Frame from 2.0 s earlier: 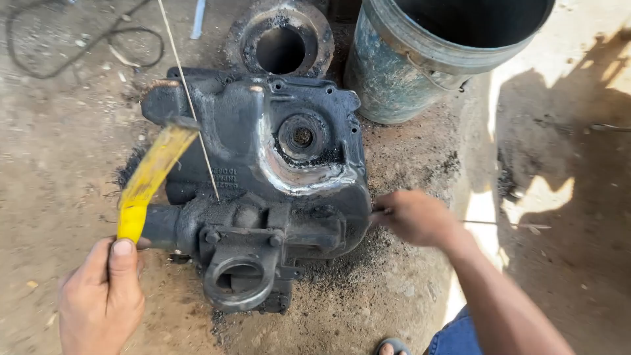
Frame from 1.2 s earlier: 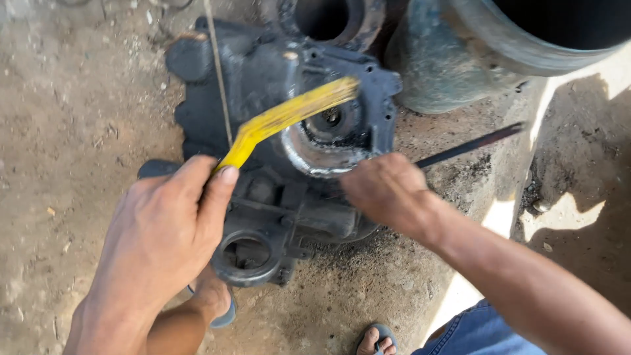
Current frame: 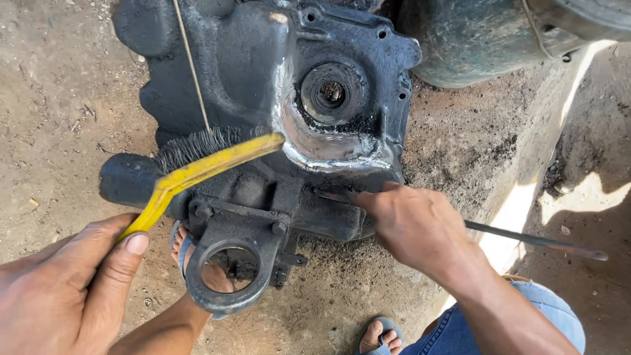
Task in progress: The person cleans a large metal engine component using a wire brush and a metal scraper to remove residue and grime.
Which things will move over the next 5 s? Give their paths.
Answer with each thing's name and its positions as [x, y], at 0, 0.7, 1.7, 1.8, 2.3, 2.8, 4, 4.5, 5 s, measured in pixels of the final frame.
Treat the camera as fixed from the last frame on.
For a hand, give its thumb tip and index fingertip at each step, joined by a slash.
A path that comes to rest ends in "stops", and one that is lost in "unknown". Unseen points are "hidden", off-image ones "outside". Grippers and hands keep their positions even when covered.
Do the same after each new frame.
yellow wire brush: [181, 177] [174, 167] [171, 177] [170, 175] [157, 190] [171, 179] [174, 183] [174, 180] [181, 182]
hacksaw blade scraper: [461, 224] [468, 226] [469, 219] [458, 217] [453, 229] [434, 243] [446, 239] [446, 244] [453, 246]
left hand: [133, 239]/[138, 210] [126, 222]/[136, 202] [121, 236]/[130, 211] [118, 236]/[128, 211] [103, 248]/[111, 217] [119, 236]/[126, 212] [127, 235]/[137, 223] [127, 236]/[136, 217] [138, 236]/[139, 208]
right hand: [387, 197]/[358, 189] [392, 206]/[370, 208] [380, 210]/[371, 215] [375, 206]/[350, 196] [397, 227]/[355, 215] [355, 217]/[340, 204] [366, 205]/[358, 213] [363, 224]/[347, 214] [371, 220]/[367, 233]

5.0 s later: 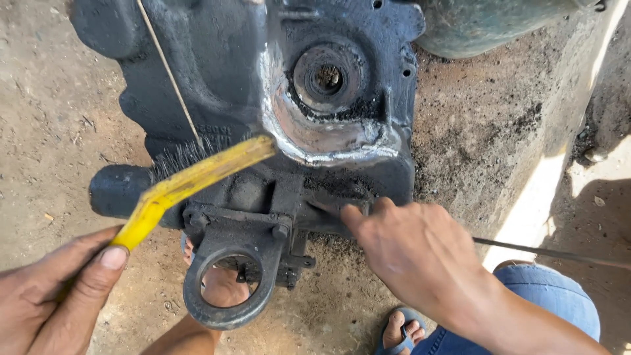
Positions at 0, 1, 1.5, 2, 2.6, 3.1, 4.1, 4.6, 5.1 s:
yellow wire brush: [168, 191] [182, 192] [208, 202] [429, 199] [411, 194] [395, 194] [400, 191] [358, 260] [312, 274]
hacksaw blade scraper: [471, 239] [460, 194] [548, 169] outside [615, 193] [623, 191] [600, 172] [591, 168] [578, 159]
left hand: [124, 253]/[125, 222] [138, 248]/[147, 228] [164, 239]/[165, 233] [417, 205]/[383, 203] [398, 190]/[374, 182] [391, 205]/[356, 198] [389, 221]/[369, 235] [353, 296]/[347, 301] [308, 303]/[303, 305]
right hand: [377, 216]/[374, 229] [375, 181]/[371, 180] [466, 136]/[458, 136] [588, 128]/[565, 117] [570, 135]/[558, 129] [558, 130]/[571, 126] [559, 122]/[543, 120] [550, 118]/[538, 113] [542, 109]/[531, 101]

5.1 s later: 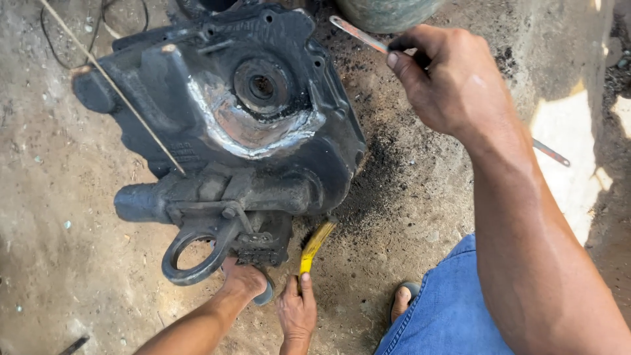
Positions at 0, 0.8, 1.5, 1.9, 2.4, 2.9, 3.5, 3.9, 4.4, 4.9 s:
yellow wire brush: [309, 253] [331, 252] [58, 245] outside [3, 138] outside outside outside hidden hidden
hacksaw blade scraper: [451, 92] [478, 94] [382, 143] [362, 170] [292, 174] [323, 160] [329, 168] [296, 159] [292, 137] [311, 101]
left hand: [303, 278]/[306, 282] [331, 277]/[349, 286] [88, 284]/[133, 275] outside/[21, 195] [43, 162]/[65, 176] [89, 253]/[100, 261] [16, 205]/[37, 218] [17, 201]/[34, 220] [95, 209]/[88, 206] [75, 194]/[88, 198]
right hand: [395, 56]/[392, 52] [421, 59]/[419, 53] [297, 137]/[291, 135] [295, 165]/[278, 147] [261, 167]/[261, 145] [291, 166]/[276, 153] [291, 174]/[275, 155] [266, 159]/[246, 149] [257, 152]/[251, 150] [262, 97]/[255, 84]

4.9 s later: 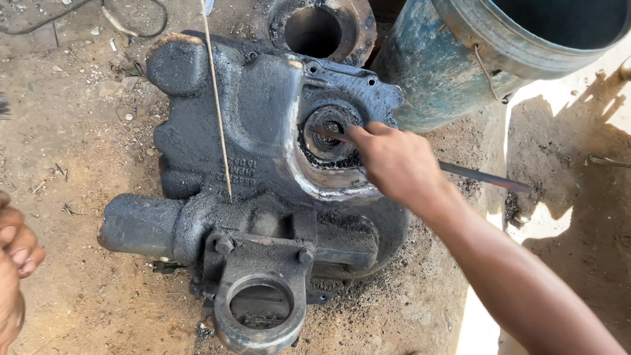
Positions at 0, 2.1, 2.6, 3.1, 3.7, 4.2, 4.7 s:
hacksaw blade scraper: [422, 161] [495, 141] [490, 157] [455, 178] [462, 180] [447, 175] [447, 221]
right hand: [368, 144]/[354, 131] [410, 148]/[413, 158] [406, 152]/[415, 167] [367, 196]/[387, 209] [372, 196]/[381, 204] [366, 215]/[360, 213] [355, 232]/[368, 231]

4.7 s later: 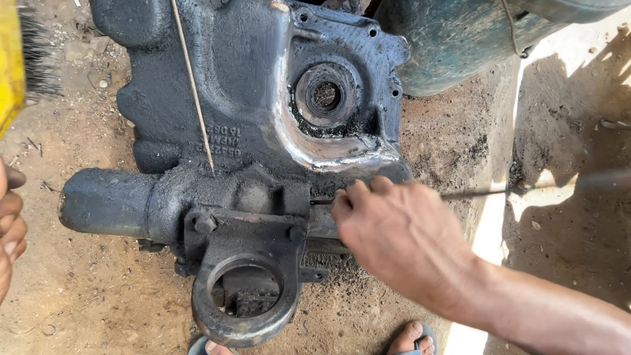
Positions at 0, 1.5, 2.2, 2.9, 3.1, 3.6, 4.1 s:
yellow wire brush: hidden [44, 93] [32, 95] [43, 92] [34, 97] [56, 100] [69, 99]
hacksaw blade scraper: [463, 194] [460, 222] [461, 250] [439, 216] [440, 224] [423, 158] [394, 141]
right hand: [357, 208]/[371, 206] [368, 207]/[356, 190] [372, 229]/[352, 206] [364, 209]/[342, 190] [361, 204]/[339, 190] [337, 176]/[338, 174] [313, 155]/[309, 151]

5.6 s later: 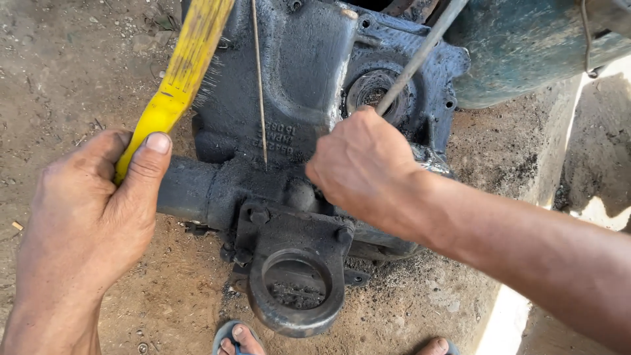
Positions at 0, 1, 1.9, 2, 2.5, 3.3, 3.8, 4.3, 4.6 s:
yellow wire brush: [172, 97] [171, 74] [157, 82] [163, 73] [176, 89] [167, 89] [155, 77] [146, 83] [110, 66]
hacksaw blade scraper: [394, 91] [458, 69] [481, 93] [450, 133] [452, 146] [483, 164] [407, 153] [430, 157] [438, 150]
left hand: [157, 139]/[132, 191] [168, 128]/[145, 180] [155, 125]/[134, 172] [161, 127]/[143, 173] [170, 135]/[141, 182] [171, 138]/[160, 176] [155, 122]/[136, 167] [148, 130]/[136, 170] [127, 105]/[117, 160]
right hand: [362, 168]/[375, 167] [360, 169]/[374, 190] [393, 142]/[399, 174] [358, 163]/[358, 171] [356, 168]/[360, 166] [375, 158]/[383, 174] [329, 155]/[338, 177] [328, 155]/[344, 181] [333, 146]/[350, 173]

